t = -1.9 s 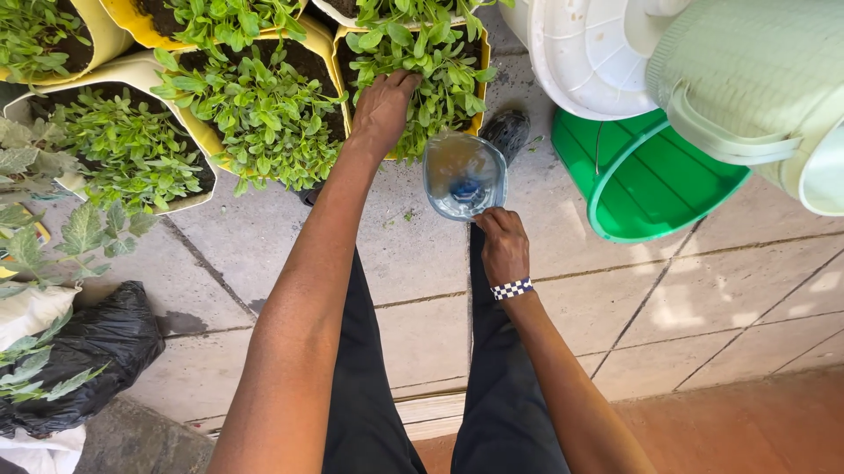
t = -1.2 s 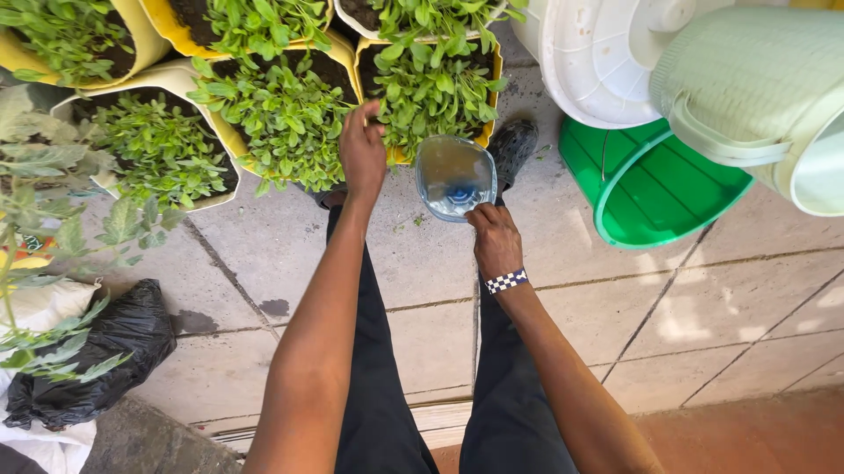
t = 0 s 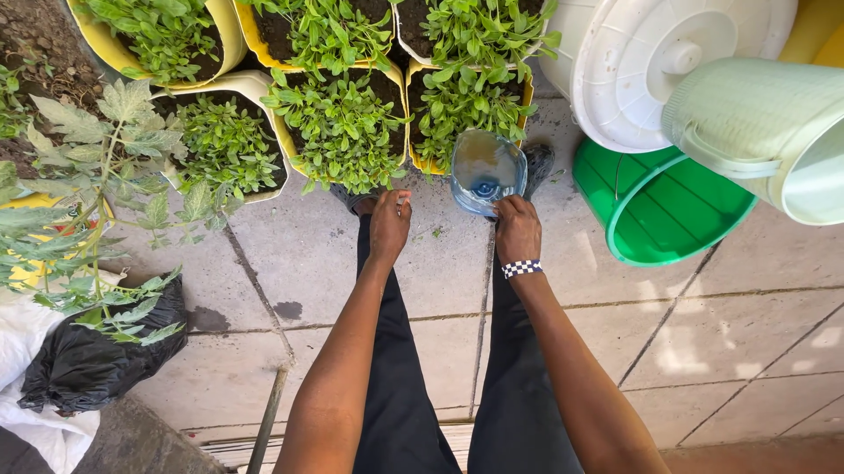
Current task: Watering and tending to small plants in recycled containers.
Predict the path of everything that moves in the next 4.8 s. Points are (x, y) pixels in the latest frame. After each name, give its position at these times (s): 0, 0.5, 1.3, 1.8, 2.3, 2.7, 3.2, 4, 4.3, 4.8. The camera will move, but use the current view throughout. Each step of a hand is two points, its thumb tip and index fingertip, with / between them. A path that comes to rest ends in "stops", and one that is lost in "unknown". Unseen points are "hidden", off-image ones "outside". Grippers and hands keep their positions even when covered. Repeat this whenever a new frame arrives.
clear blue cut plastic bottle scoop: (488, 172) (487, 171) (431, 173) (428, 161) (416, 158) (412, 161) (398, 150) (344, 131) (321, 128) (299, 133)
left hand: (408, 202)/(405, 194) (408, 207)/(405, 197) (378, 215)/(376, 204) (370, 127)/(360, 102) (379, 120)/(381, 104) (374, 140)/(378, 119) (365, 141)/(372, 117) (323, 114)/(307, 99) (311, 115)/(312, 103) (295, 124)/(303, 111)
right hand: (502, 211)/(498, 204) (500, 212)/(497, 204) (451, 213)/(447, 207) (440, 203)/(437, 197) (429, 201)/(427, 197) (425, 203)/(423, 193) (413, 188)/(409, 180) (361, 163)/(359, 159) (342, 160)/(337, 157) (319, 162)/(316, 157)

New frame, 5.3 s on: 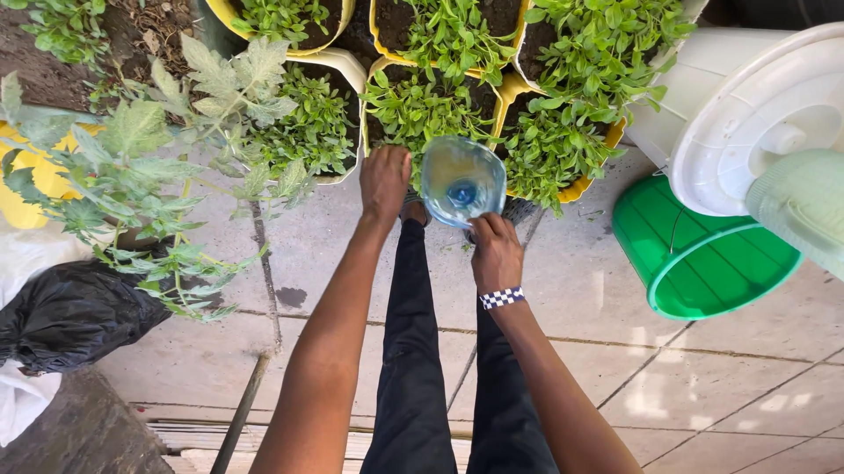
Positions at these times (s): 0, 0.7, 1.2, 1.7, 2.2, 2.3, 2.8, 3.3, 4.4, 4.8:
clear blue cut plastic bottle scoop: (463, 182) (521, 218) (512, 223) (508, 226) (479, 233) (467, 234) (435, 237) (431, 247) stops
left hand: (408, 156)/(404, 150) (468, 165)/(477, 152) (452, 172)/(456, 156) (447, 189)/(454, 171) (408, 178)/(402, 155) (399, 174)/(387, 146) (366, 176)/(363, 168) (385, 152)/(393, 137) (401, 168)/(400, 153) (397, 192)/(403, 181)
right hand: (476, 232)/(472, 221) (525, 255)/(522, 249) (516, 252)/(512, 247) (513, 262)/(510, 256) (488, 272)/(485, 264) (479, 273)/(475, 264) (458, 280)/(447, 268) (452, 289)/(441, 278) stops

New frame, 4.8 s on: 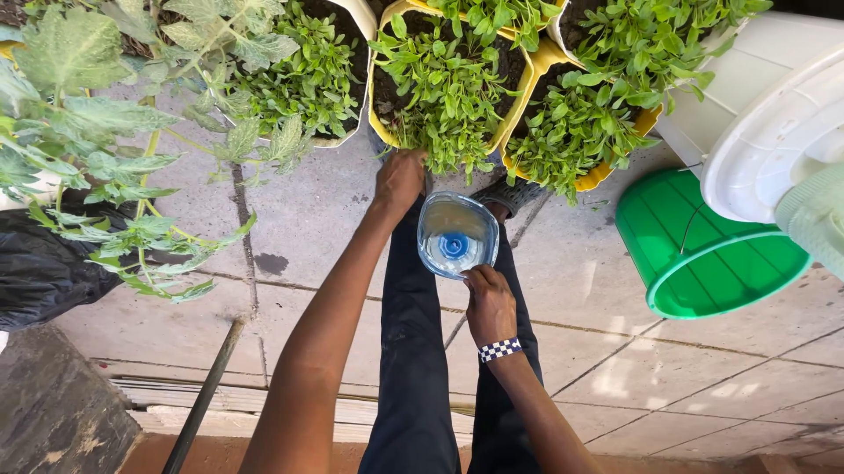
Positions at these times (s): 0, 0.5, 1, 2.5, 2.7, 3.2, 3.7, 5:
clear blue cut plastic bottle scoop: (458, 236) (454, 233) (454, 231) (453, 220) (456, 211) (446, 191) (442, 194) (450, 199)
left hand: (415, 168)/(422, 156) (391, 127)/(397, 125) (394, 140)/(405, 129) (410, 150)/(402, 131) (412, 157)/(413, 136) (402, 148)/(405, 138) (402, 146)/(405, 139) (398, 139)/(402, 130)
right hand: (471, 283)/(466, 274) (468, 283)/(463, 273) (468, 281)/(461, 270) (466, 267)/(462, 257) (474, 265)/(465, 249) (463, 232)/(456, 222) (458, 232)/(452, 221) (465, 231)/(459, 223)

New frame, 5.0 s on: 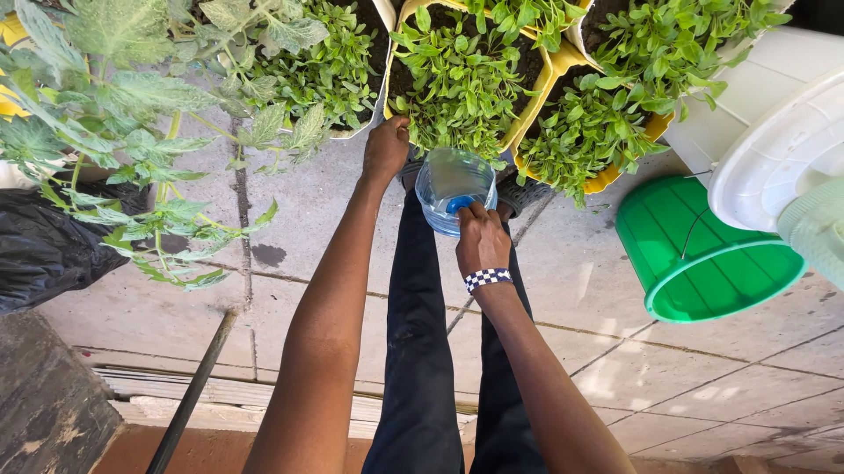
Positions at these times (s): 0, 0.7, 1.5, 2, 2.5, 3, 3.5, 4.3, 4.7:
clear blue cut plastic bottle scoop: (456, 191) (475, 192) (491, 174) (471, 158) (475, 158) stops
left hand: (403, 128)/(406, 120) (400, 134)/(402, 122) (426, 58)/(418, 27) (424, 54)/(424, 36) (432, 39)/(440, 20) (428, 53)/(441, 50) (414, 37)/(423, 20) (442, 28)/(444, 10) (449, 22)/(449, 28)
right hand: (470, 224)/(464, 217) (485, 227)/(480, 218) (499, 216)/(496, 209) (481, 202)/(475, 195) (488, 204)/(480, 192) stops

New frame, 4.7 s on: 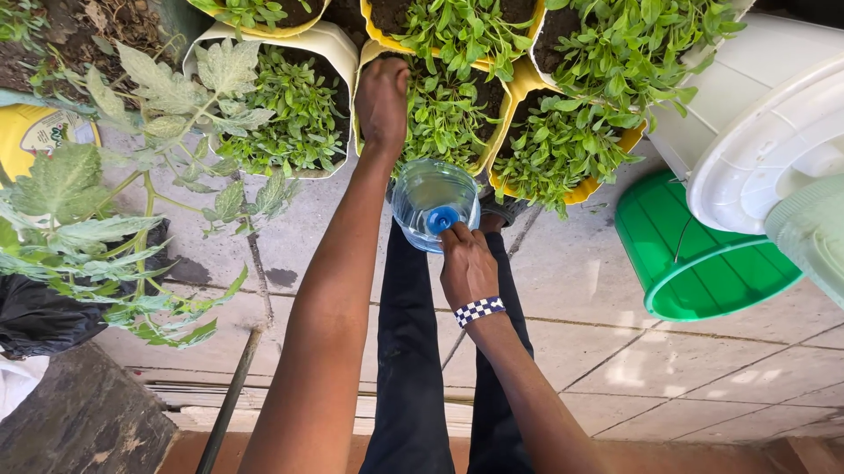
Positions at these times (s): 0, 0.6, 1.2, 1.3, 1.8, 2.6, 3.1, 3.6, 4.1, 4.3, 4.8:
clear blue cut plastic bottle scoop: (435, 205) (437, 205) (436, 209) (435, 209) (437, 213) (446, 244) (451, 224) (433, 166) (422, 158) (421, 160) (442, 178)
left hand: (402, 72)/(403, 77) (395, 96)/(370, 59) (393, 108)/(364, 78) (392, 105)/(365, 78) (398, 83)/(405, 61) (391, 144)/(401, 118) (389, 96)/(406, 70) (388, 109)/(401, 96) (363, 115)/(397, 98) (367, 111)/(393, 94) (375, 108)/(389, 94)
right hand: (450, 248)/(444, 235) (450, 248)/(445, 238) (450, 249)/(444, 237) (451, 249)/(444, 237) (449, 252)/(444, 242) (457, 290)/(450, 276) (452, 271)/(452, 262) (437, 203)/(435, 195) (427, 190)/(426, 184) (427, 192)/(426, 186) (444, 204)/(445, 202)

